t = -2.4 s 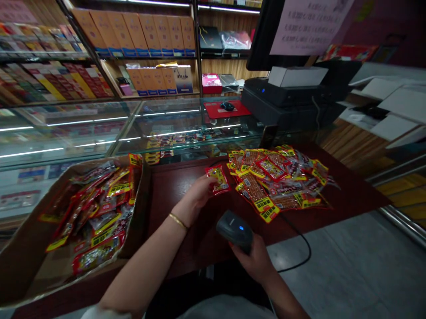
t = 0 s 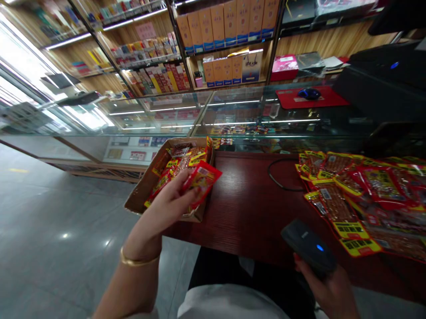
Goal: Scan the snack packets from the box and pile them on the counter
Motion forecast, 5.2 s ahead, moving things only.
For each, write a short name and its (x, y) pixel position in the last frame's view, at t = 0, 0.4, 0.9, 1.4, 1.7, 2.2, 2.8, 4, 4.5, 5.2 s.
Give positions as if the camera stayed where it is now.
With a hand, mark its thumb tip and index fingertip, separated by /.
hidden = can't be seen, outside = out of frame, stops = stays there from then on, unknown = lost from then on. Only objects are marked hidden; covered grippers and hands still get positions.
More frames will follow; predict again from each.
black handheld barcode scanner: (309, 247) (307, 246) (308, 244) (305, 242) (305, 242) (301, 240) (301, 240) (308, 248) (306, 246) (311, 247)
small red snack packet: (201, 182) (263, 166) (255, 176) (257, 188) (255, 188) (254, 181) (356, 206) (354, 214) stops
long yellow-ended snack packet: hidden hidden hidden hidden hidden hidden hidden (173, 169) (264, 170) (259, 187)
left hand: (203, 192)/(205, 180) (260, 177)/(256, 168) (254, 173)/(252, 170) (264, 183)/(259, 177) (262, 181)/(257, 177) (258, 174)/(255, 172) (348, 194)/(351, 187) (180, 175)/(180, 167) (261, 184)/(257, 174) (242, 175)/(243, 169)
right hand: (295, 260)/(293, 256) (295, 256)/(293, 257) (294, 254)/(292, 255) (294, 252)/(292, 255) (294, 251)/(291, 253) (294, 250)/(290, 247) (297, 253)/(294, 241) (296, 262)/(293, 257) (295, 256)/(293, 255) (295, 257)/(292, 257)

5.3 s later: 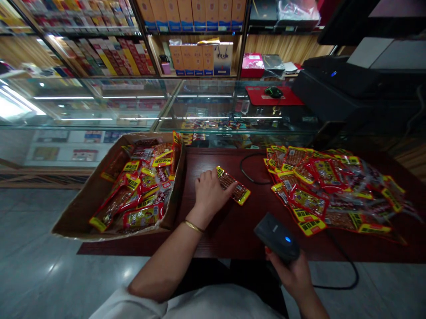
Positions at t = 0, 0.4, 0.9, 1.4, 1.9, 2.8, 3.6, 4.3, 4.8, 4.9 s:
black handheld barcode scanner: (278, 237) (277, 237) (276, 237) (272, 233) (271, 232) (269, 228) (265, 231) (277, 210) (272, 207) (272, 208)
long yellow-ended snack packet: (233, 185) (220, 174) (227, 169) (225, 171) (237, 179) (235, 181) (315, 162) hidden hidden hidden
left hand: (234, 183)/(222, 171) (230, 193)/(212, 164) (223, 181)/(221, 167) (218, 176)/(218, 169) (225, 181)/(232, 176) (227, 185)/(236, 176) (314, 160)/(319, 156) (121, 205)/(129, 196) (110, 202)/(110, 196) (112, 202)/(115, 198)
right hand: (266, 250)/(263, 249) (266, 250)/(263, 249) (265, 249)/(262, 248) (264, 244)/(263, 244) (263, 244)/(263, 246) (261, 240)/(261, 239) (263, 242)/(261, 232) (270, 239)/(271, 227) (263, 225)/(262, 218) (264, 228)/(261, 216)

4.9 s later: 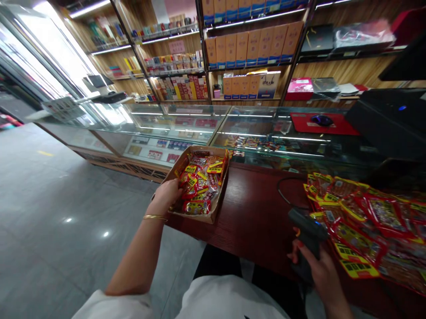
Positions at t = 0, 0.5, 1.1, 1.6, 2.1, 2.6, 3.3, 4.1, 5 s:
black handheld barcode scanner: (308, 228) (307, 228) (307, 228) (304, 226) (290, 226) (286, 232) (293, 236) (340, 261) (289, 235)
small red snack packet: (178, 190) (220, 180) (249, 197) (249, 190) (249, 194) (249, 193) (249, 193) (354, 225) (354, 225)
left hand: (181, 189)/(181, 186) (210, 180)/(212, 177) (250, 187)/(257, 194) (254, 191)/(256, 186) (247, 184)/(255, 184) (246, 184)/(255, 184) (247, 186)/(255, 184) (347, 223)/(346, 217) (187, 195)/(182, 188)
right hand: (297, 242)/(295, 233) (296, 242)/(293, 236) (296, 240)/(293, 234) (292, 238)/(287, 232) (284, 241)/(284, 244) (284, 248)/(283, 247) (290, 252)/(288, 252) (330, 272)/(324, 271) (284, 251)/(284, 255)

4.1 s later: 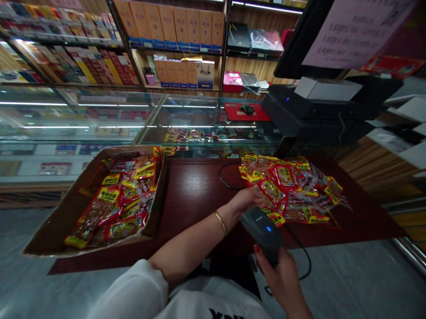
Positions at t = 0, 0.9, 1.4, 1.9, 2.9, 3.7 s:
black handheld barcode scanner: (262, 229) (225, 224) (236, 218) (236, 217) (236, 217) (231, 220)
long yellow-ended snack packet: (93, 215) (96, 214) (160, 182) (199, 183) (199, 182) (207, 184)
left hand: (264, 196)/(263, 190) (104, 223)/(95, 215) (164, 190)/(167, 178) (199, 183)/(203, 179) (201, 181)/(206, 179) (203, 186)/(206, 179)
right hand: (255, 244)/(254, 243) (221, 244)/(225, 244) (230, 236)/(233, 237) (231, 234)/(234, 237) (230, 232)/(233, 232) (230, 234)/(229, 228)

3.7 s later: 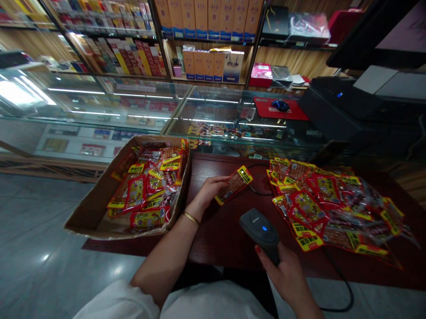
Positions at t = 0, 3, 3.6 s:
black handheld barcode scanner: (260, 229) (277, 224) (273, 225)
long yellow-ended snack packet: (234, 184) (333, 186) (333, 186)
small red snack packet: (135, 191) (139, 182) (229, 178)
left hand: (229, 186)/(232, 178) (160, 186)/(158, 176) (233, 179)/(231, 174)
right hand: (258, 246)/(256, 237) (268, 241)/(266, 243) (263, 242)/(261, 244)

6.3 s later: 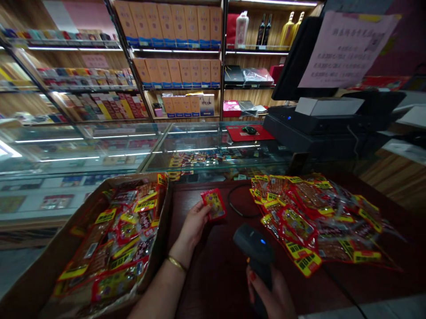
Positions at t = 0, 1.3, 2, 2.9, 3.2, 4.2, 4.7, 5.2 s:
black handheld barcode scanner: (254, 245) (258, 253) (265, 254) (263, 254) (263, 253) (250, 262) (243, 276) hidden
small red snack packet: (214, 205) (341, 211) stops
long yellow-ended snack packet: hidden hidden (92, 253) (208, 218) (208, 216) (208, 225) (206, 223) (218, 223)
right hand: (252, 273)/(247, 281) (253, 279)/(251, 284) (255, 283)/(256, 282) (255, 281)/(252, 271) (255, 281)/(253, 276) (246, 296)/(250, 297) (240, 310)/(244, 317) unknown

